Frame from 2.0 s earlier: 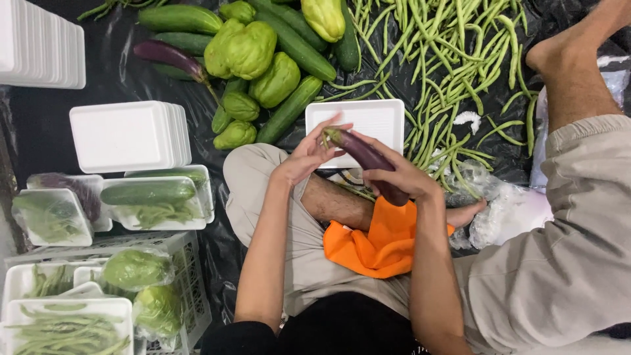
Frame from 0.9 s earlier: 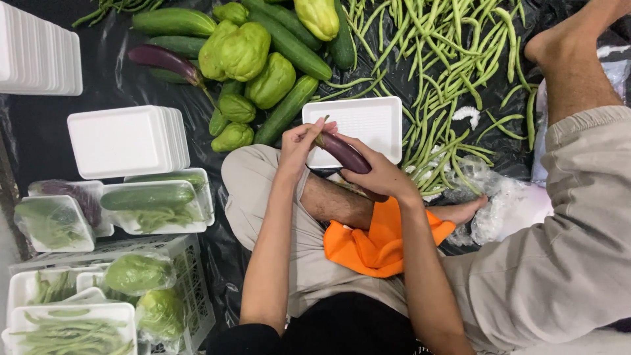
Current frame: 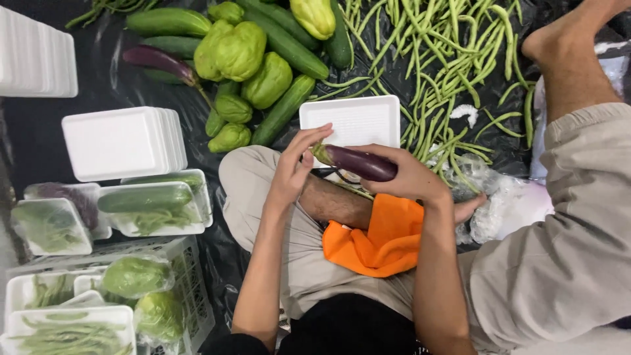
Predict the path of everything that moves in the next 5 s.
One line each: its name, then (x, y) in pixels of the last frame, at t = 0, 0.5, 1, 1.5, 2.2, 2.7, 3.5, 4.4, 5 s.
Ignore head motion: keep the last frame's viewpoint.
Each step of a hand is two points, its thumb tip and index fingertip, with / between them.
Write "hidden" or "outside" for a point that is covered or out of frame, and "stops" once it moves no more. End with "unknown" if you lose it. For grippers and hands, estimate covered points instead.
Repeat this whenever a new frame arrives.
purple eggplant: (363, 165) (366, 160) (380, 153) (370, 153) (348, 150) (347, 176) (326, 192) (322, 179) (305, 183)
left hand: (311, 148)/(334, 133) (326, 144)/(319, 142) (334, 115)/(349, 108) (325, 119)/(334, 123) (352, 121)/(357, 116) (374, 172)/(365, 167) (371, 189)/(362, 166) (363, 162)/(347, 144) (353, 194)/(359, 170)
right hand: (362, 184)/(348, 150) (364, 179)/(349, 143) (365, 167)/(356, 129) (357, 163)/(347, 136) (365, 136)/(351, 126) (363, 146)/(367, 141) (388, 152)/(386, 148) (365, 142)/(368, 146) (374, 185)/(366, 195)

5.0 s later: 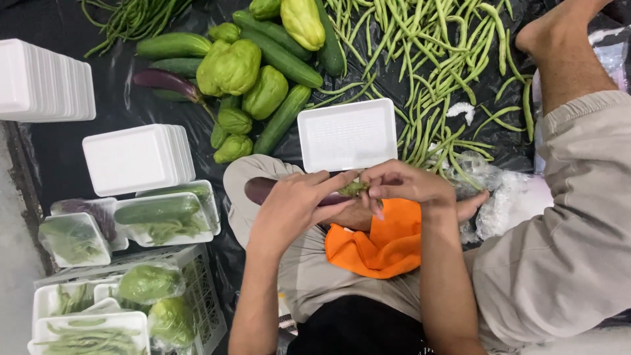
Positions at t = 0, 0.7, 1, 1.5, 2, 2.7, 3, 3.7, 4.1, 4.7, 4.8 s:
purple eggplant: (301, 193) (330, 195) (315, 181) (316, 199) (344, 217) (294, 184) (313, 227) (343, 219) (341, 185) (323, 164) (332, 159)
left hand: (346, 202)/(350, 178) (355, 214)/(336, 174) (352, 183)/(357, 146) (335, 212)/(337, 181) (326, 168)/(347, 163) (329, 179)/(352, 152) (327, 176)/(340, 167) (325, 161)/(350, 159) (332, 140)/(326, 132) (307, 115)/(308, 125) (330, 114)/(327, 116)
right hand: (370, 192)/(363, 201) (371, 158)/(361, 172) (399, 132)/(393, 172) (370, 174)/(358, 190) (366, 143)/(355, 155) (364, 173)/(360, 180) (358, 146)/(347, 161) (347, 144)/(336, 138) (339, 160)/(325, 120) (337, 181)/(347, 115) (324, 191)/(333, 124)

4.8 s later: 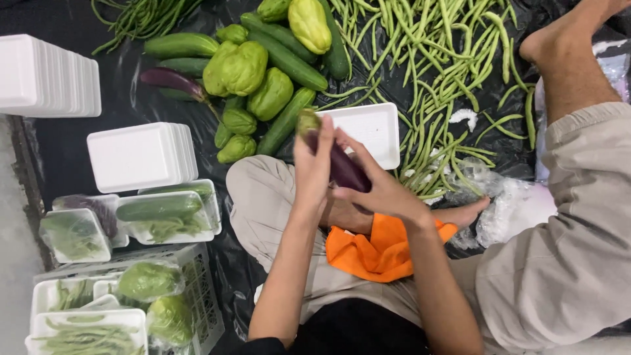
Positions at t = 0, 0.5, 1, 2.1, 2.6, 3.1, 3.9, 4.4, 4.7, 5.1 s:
purple eggplant: (335, 161) (365, 160) (384, 149) (390, 138) (379, 144) (377, 158) (353, 146) (344, 113) (327, 165) (353, 168)
orange cloth: (380, 247) (380, 247) (386, 243) (313, 148) (359, 169) (327, 195) (288, 150) (340, 177) (306, 181) (323, 199)
left hand: (335, 116)/(332, 118) (338, 118)/(338, 108) (383, 236)/(377, 218) (353, 200)/(359, 199) (376, 170)/(366, 144) (314, 173)/(342, 147) (263, 168)/(275, 139) (365, 182)/(304, 117) (295, 138)/(255, 124) (296, 150)/(316, 134)
right hand: (327, 193)/(337, 126) (348, 170)/(366, 118) (367, 155)/(389, 112) (391, 130)/(392, 128) (375, 148)/(371, 141) (393, 151)/(400, 134) (345, 195)/(349, 176) (358, 189)/(360, 161) (337, 186)/(323, 174) (363, 200)/(366, 181)

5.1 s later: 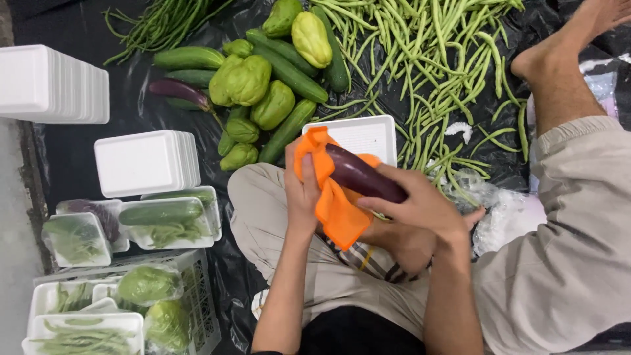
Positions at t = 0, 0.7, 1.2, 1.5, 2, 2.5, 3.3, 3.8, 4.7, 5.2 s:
purple eggplant: (355, 173) (341, 176) (346, 190) (350, 192) (335, 161) (387, 184) (372, 187) (407, 221) (406, 160) (416, 154)
orange cloth: (330, 192) (308, 188) (323, 193) (333, 182) (305, 168) (333, 158) (325, 202) (366, 185) (363, 163) (367, 151)
left hand: (302, 153)/(321, 141) (280, 147)/(297, 159) (280, 154)/(312, 158) (348, 174)/(321, 148) (281, 144)/(275, 126) (342, 169)/(336, 135) (264, 152)/(298, 176) (332, 168)/(337, 175) (342, 151)/(345, 153) (354, 175)/(346, 172)
right hand: (364, 204)/(366, 186) (363, 206)/(347, 174) (367, 205)/(362, 208) (359, 197)/(348, 199) (339, 187)/(346, 145) (371, 204)/(369, 163) (363, 206)/(356, 172) (394, 217)/(381, 188) (431, 151)/(395, 181) (439, 141)/(412, 156)

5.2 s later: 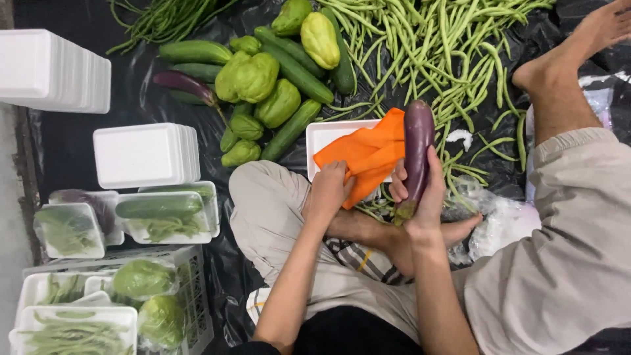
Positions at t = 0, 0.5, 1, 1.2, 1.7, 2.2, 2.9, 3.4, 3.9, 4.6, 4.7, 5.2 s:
purple eggplant: (417, 158) (389, 165) (374, 188) (366, 192) (367, 181) (372, 185) (375, 232) (379, 217) (384, 204) (454, 186) (458, 185) (429, 179)
orange cloth: (367, 155) (338, 146) (353, 144) (340, 177) (331, 177) (354, 185) (331, 211) (380, 201) (337, 170) (328, 184) (324, 175) (372, 201)
left hand: (353, 178)/(345, 175) (307, 167)/(314, 188) (369, 157)/(360, 118) (331, 143)/(336, 165) (318, 155)/(336, 160) (346, 177)/(346, 145) (342, 143)/(336, 141) (335, 180)/(354, 147) (277, 157)/(285, 152) (291, 156)/(305, 154) (284, 155)/(297, 151) (325, 185)/(346, 200)
right hand: (441, 146)/(413, 159) (399, 159)/(389, 139) (364, 198)/(361, 156) (356, 208)/(350, 165) (351, 198)/(359, 147) (388, 174)/(360, 158) (377, 254)/(354, 218) (471, 209)/(472, 200) (385, 227)/(385, 182) (507, 167)/(475, 160) (516, 166)/(487, 152) (447, 162)/(439, 152)

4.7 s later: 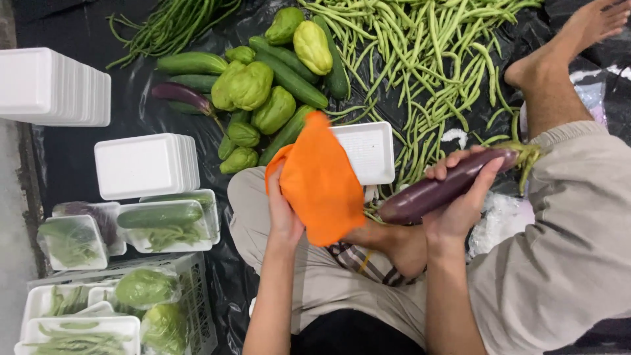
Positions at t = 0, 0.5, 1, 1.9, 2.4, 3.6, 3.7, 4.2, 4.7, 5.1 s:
purple eggplant: (449, 184) (420, 180) (424, 184) (347, 208) (363, 200) (354, 201) (354, 201) (348, 235) (352, 230) (355, 227)
orange cloth: (318, 179) (366, 203) (377, 229) (311, 174) (325, 175) (316, 167) (316, 168) (314, 211) (343, 220) (327, 197)
left hand: (279, 161)/(292, 157) (318, 189)/(340, 203) (371, 228)/(368, 199) (314, 186)/(315, 167) (318, 172)/(312, 154) (317, 160)/(300, 154) (312, 156)/(299, 153) (291, 166)/(294, 163) (317, 190)/(316, 175) (316, 165)/(291, 149)
right hand: (503, 165)/(475, 152) (436, 163)/(429, 153) (428, 169)/(429, 160) (370, 229)/(341, 182) (355, 217)/(349, 178) (350, 216)/(344, 178) (346, 217)/(344, 184) (361, 260)/(368, 258) (375, 248)/(363, 251) (339, 244)/(338, 240)

